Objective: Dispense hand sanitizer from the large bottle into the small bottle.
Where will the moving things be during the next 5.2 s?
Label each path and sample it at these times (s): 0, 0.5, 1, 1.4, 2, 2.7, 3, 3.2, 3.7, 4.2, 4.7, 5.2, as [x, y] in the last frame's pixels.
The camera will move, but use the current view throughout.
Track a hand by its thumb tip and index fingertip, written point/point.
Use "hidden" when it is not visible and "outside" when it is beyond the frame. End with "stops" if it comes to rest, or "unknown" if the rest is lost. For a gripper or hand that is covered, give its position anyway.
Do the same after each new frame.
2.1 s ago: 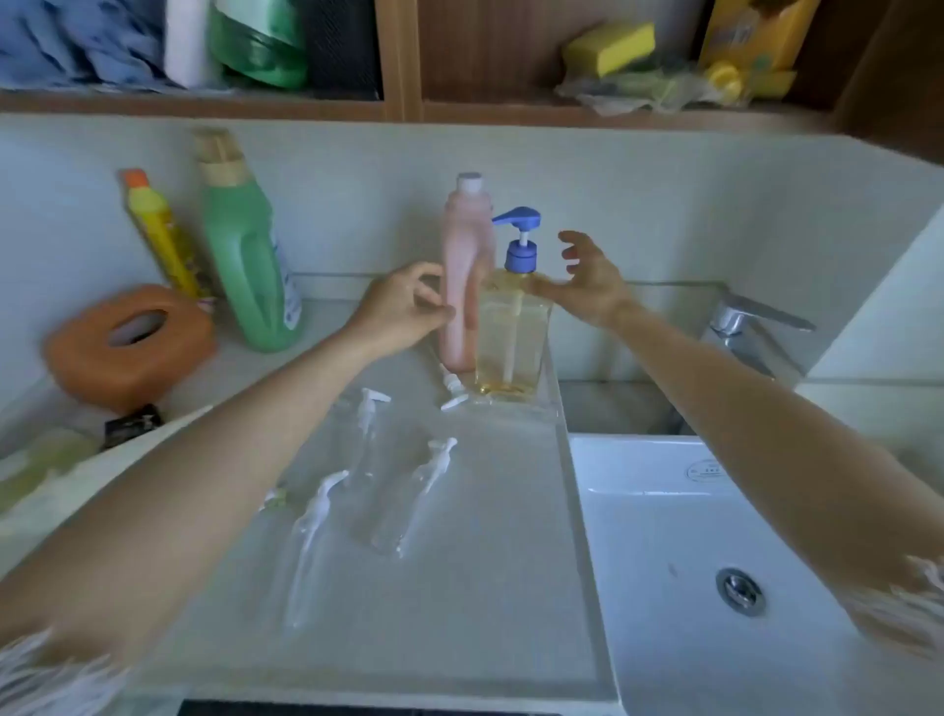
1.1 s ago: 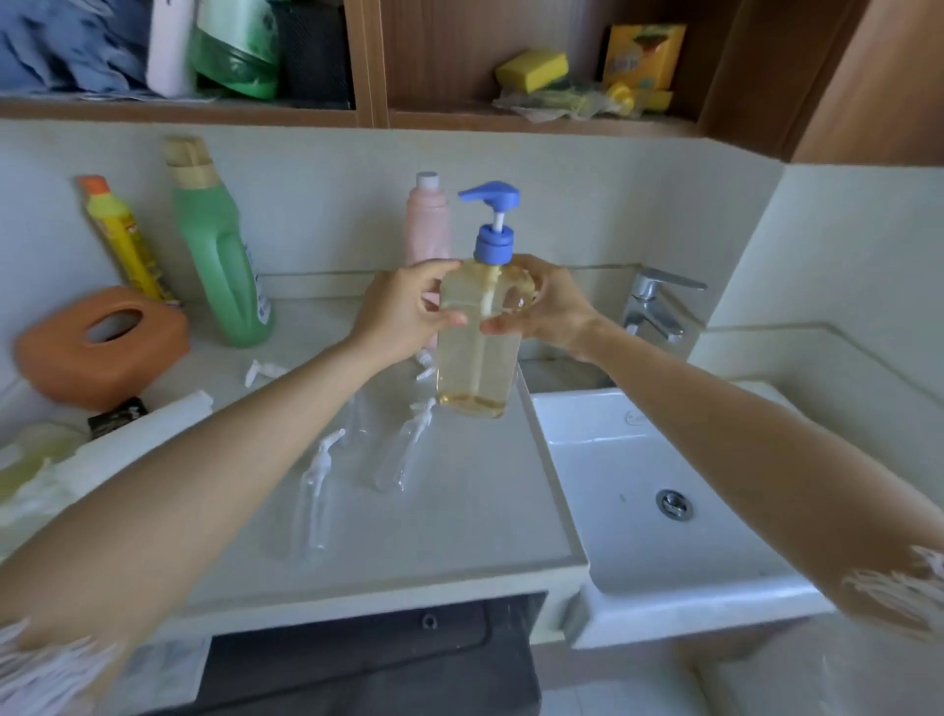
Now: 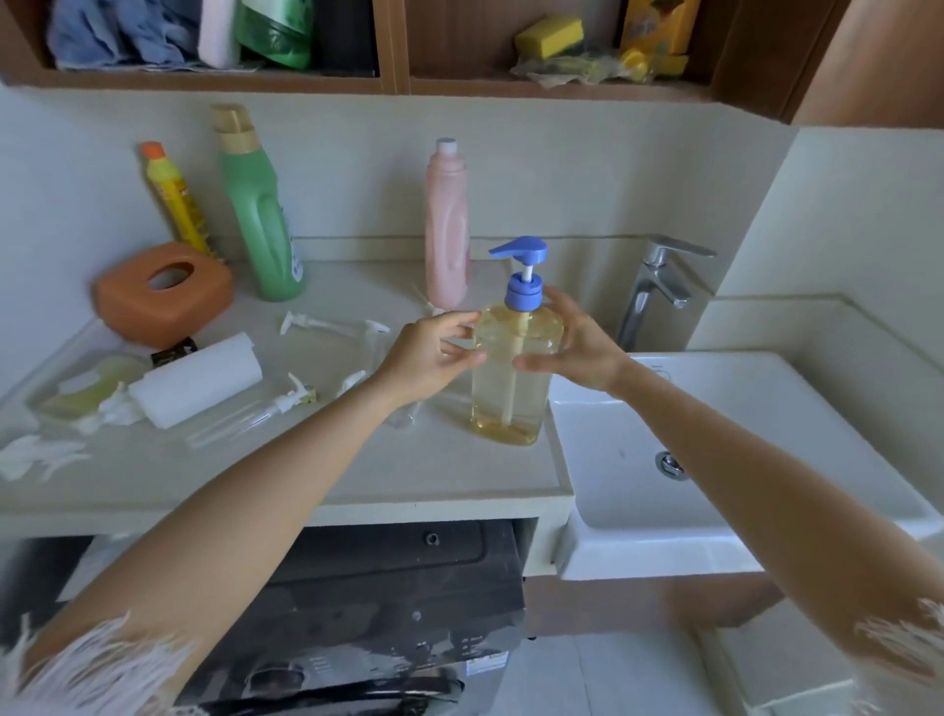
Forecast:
small clear plastic bottle: [337, 436] [337, 436] [330, 422] [344, 416] [366, 425] [379, 439] [383, 437] [402, 435] [444, 408] [424, 391] [425, 315] [461, 296]
small white pump head with tube: [351, 382] [351, 382] [351, 382] [322, 365] [331, 384] [331, 396] [333, 395] [344, 396] [366, 406] hidden hidden hidden
left hand: [480, 359]/[477, 322] [339, 397]/[328, 373] [303, 406]/[316, 402] [312, 369]/[297, 360] [338, 371]/[319, 357] [341, 380]/[323, 373] [343, 380]/[327, 374] [344, 377]/[328, 369] [370, 419]/[379, 383] [419, 395]/[416, 365] [453, 327]/[440, 284] [488, 298]/[469, 277]
right hand: [511, 363]/[526, 288] [438, 396]/[424, 379] [315, 437]/[357, 416] [335, 422]/[342, 394] [383, 412]/[379, 414] [395, 435]/[394, 436] [394, 442]/[399, 436] [391, 463]/[405, 438] [433, 446]/[453, 418] [411, 430]/[431, 399] [547, 262]/[533, 247] [544, 249]/[521, 242]

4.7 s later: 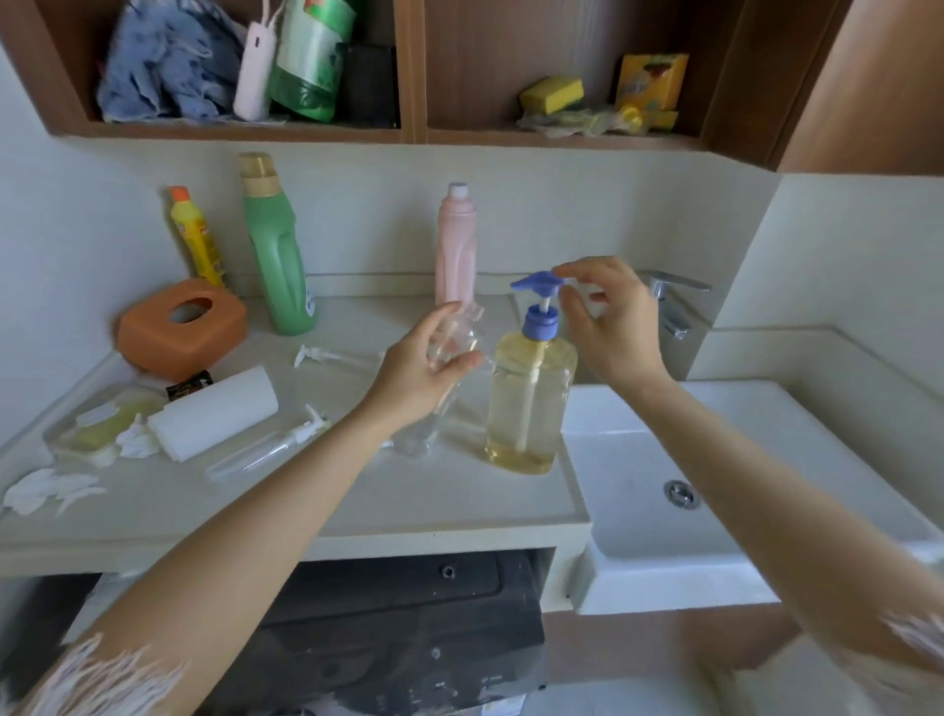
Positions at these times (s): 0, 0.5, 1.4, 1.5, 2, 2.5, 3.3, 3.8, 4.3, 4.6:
small clear plastic bottle: [453, 341] [484, 324] [493, 314] [491, 313] [485, 330] [491, 317] [487, 319] [485, 331] [484, 320] [485, 319]
left hand: [478, 352]/[464, 312] [512, 325]/[492, 306] [509, 334]/[491, 306] [507, 329]/[489, 304] [501, 345]/[487, 318] [500, 337]/[486, 296] [505, 330]/[495, 303] [504, 338]/[492, 316] [511, 333]/[487, 309] [512, 334]/[491, 299]
right hand: [568, 291]/[555, 277] [563, 279]/[542, 273] [565, 307]/[538, 273] [566, 308]/[536, 272] [554, 331]/[526, 296] [569, 303]/[536, 271] [571, 306]/[538, 273] [551, 307]/[530, 297] [557, 289]/[530, 274] [554, 300]/[535, 280]

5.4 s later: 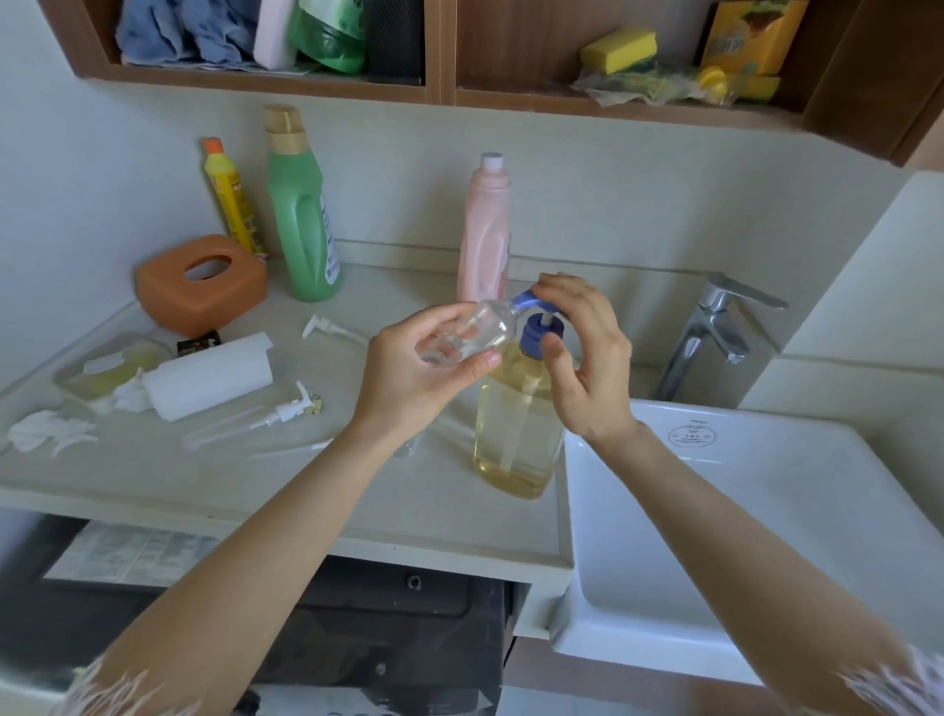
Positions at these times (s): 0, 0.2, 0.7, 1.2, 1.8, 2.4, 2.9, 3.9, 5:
left hand: [498, 354]/[481, 304] [492, 371]/[475, 323] [484, 362]/[483, 305] [478, 372]/[469, 315] [480, 367]/[470, 315] [485, 349]/[479, 297] [479, 367]/[471, 316] [482, 371]/[469, 320] [484, 374]/[460, 332]
right hand: [552, 319]/[535, 292] [536, 339]/[528, 313] [553, 313]/[533, 285] [522, 357]/[521, 315] [521, 338]/[520, 303] [536, 313]/[521, 287] [530, 342]/[517, 309] [542, 342]/[514, 307] [553, 309]/[528, 285]

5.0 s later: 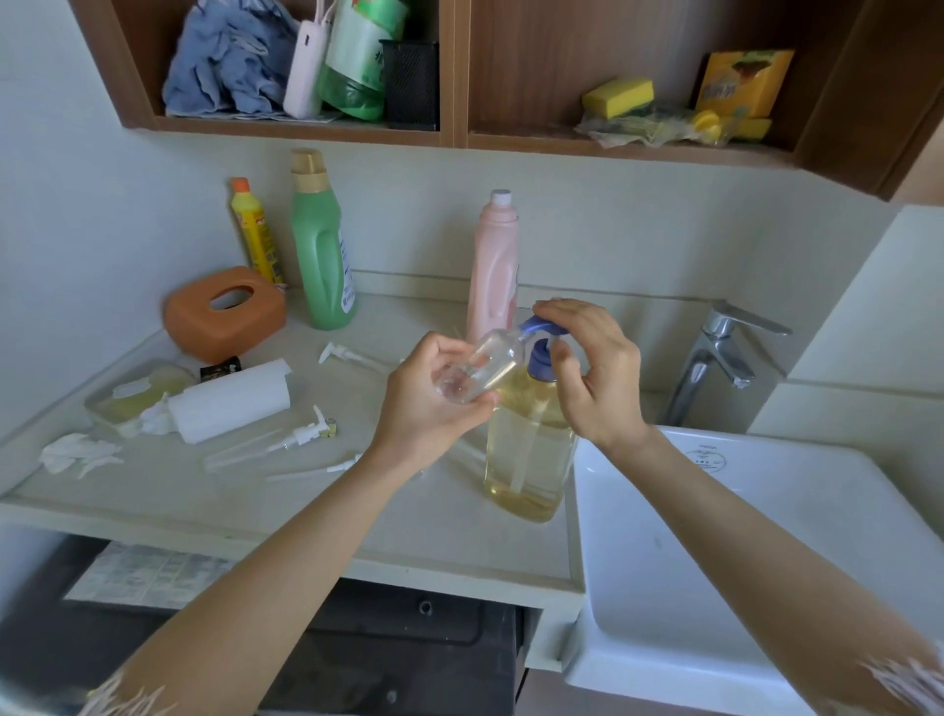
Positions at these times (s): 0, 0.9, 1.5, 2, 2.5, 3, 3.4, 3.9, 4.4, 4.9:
left hand: [497, 395]/[475, 355] [505, 399]/[473, 360] [505, 402]/[476, 363] [502, 398]/[480, 353] [500, 406]/[478, 362] [507, 400]/[488, 355] [505, 392]/[490, 350] [509, 396]/[492, 352] [515, 382]/[500, 338] [512, 402]/[499, 361]
right hand: [563, 333]/[539, 311] [545, 359]/[537, 319] [547, 345]/[537, 336] [563, 338]/[544, 311] [553, 359]/[534, 330] [554, 342]/[538, 328] [558, 345]/[534, 319] [562, 347]/[536, 326] [568, 314]/[536, 310] [556, 361]/[529, 333]

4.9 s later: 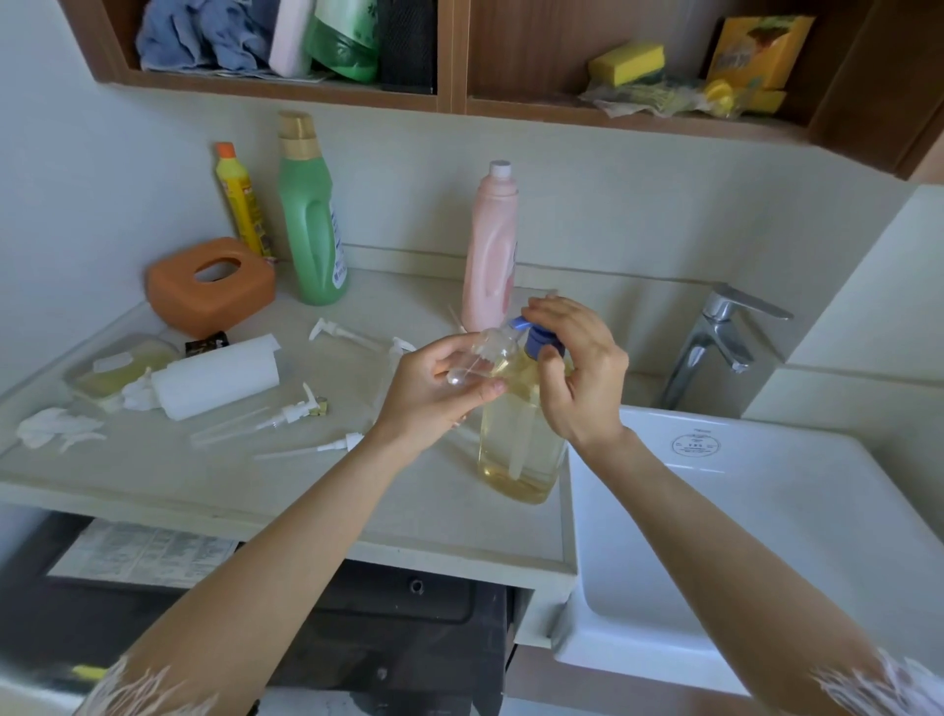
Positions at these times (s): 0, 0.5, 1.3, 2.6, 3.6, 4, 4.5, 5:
small clear plastic bottle: [481, 357] [485, 346] [485, 348] [371, 246] [425, 352] [478, 347] [481, 354] [476, 339]
left hand: [508, 384]/[495, 341] [503, 379]/[493, 329] [505, 383]/[490, 331] [384, 268]/[386, 210] [452, 345]/[449, 310] [497, 362]/[480, 335] [496, 379]/[493, 335] [504, 357]/[486, 298]
right hand: [554, 342]/[527, 312] [565, 310]/[541, 286] [566, 305]/[539, 288] [506, 278]/[473, 238] [571, 280]/[542, 258] [563, 309]/[545, 286] [557, 336]/[534, 309] [571, 313]/[540, 286]

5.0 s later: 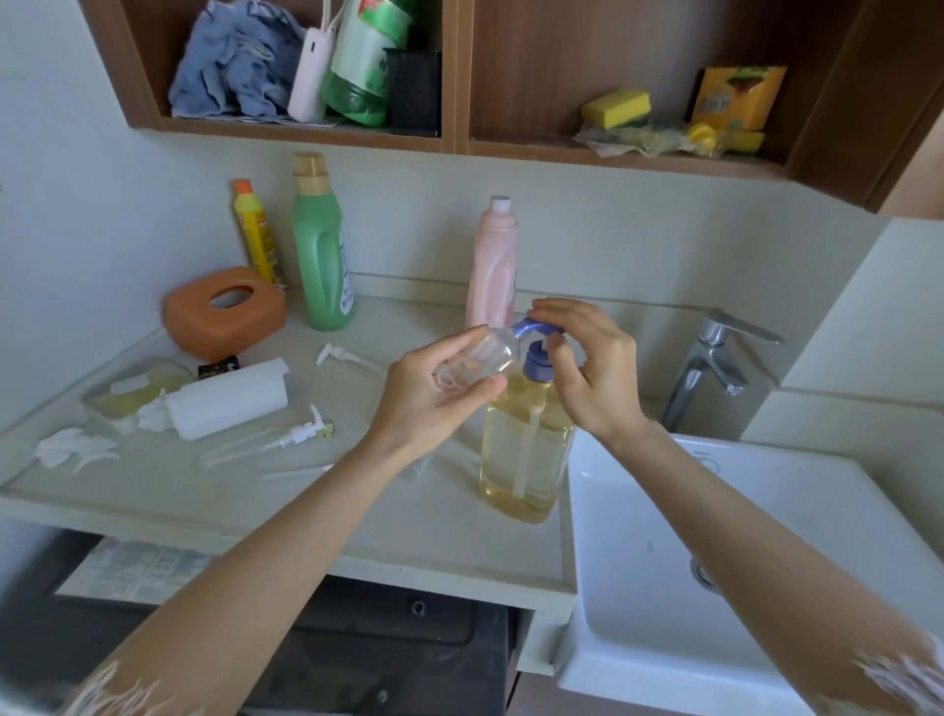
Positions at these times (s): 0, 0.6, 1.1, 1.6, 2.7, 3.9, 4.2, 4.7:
small clear plastic bottle: [476, 360] [477, 371] [471, 367] [473, 358] [474, 363] [474, 383] [478, 367] [472, 384]
left hand: [502, 378]/[486, 322] [491, 401]/[475, 366] [498, 386]/[482, 350] [489, 387]/[477, 334] [493, 396]/[470, 352] [493, 410]/[479, 365] [491, 402]/[471, 361] [495, 411]/[475, 372]
right hand: [565, 336]/[535, 311] [547, 364]/[529, 331] [535, 363]/[534, 327] [547, 337]/[531, 315] [538, 355]/[534, 317] [547, 358]/[525, 342] [551, 330]/[529, 316] [544, 350]/[523, 340]

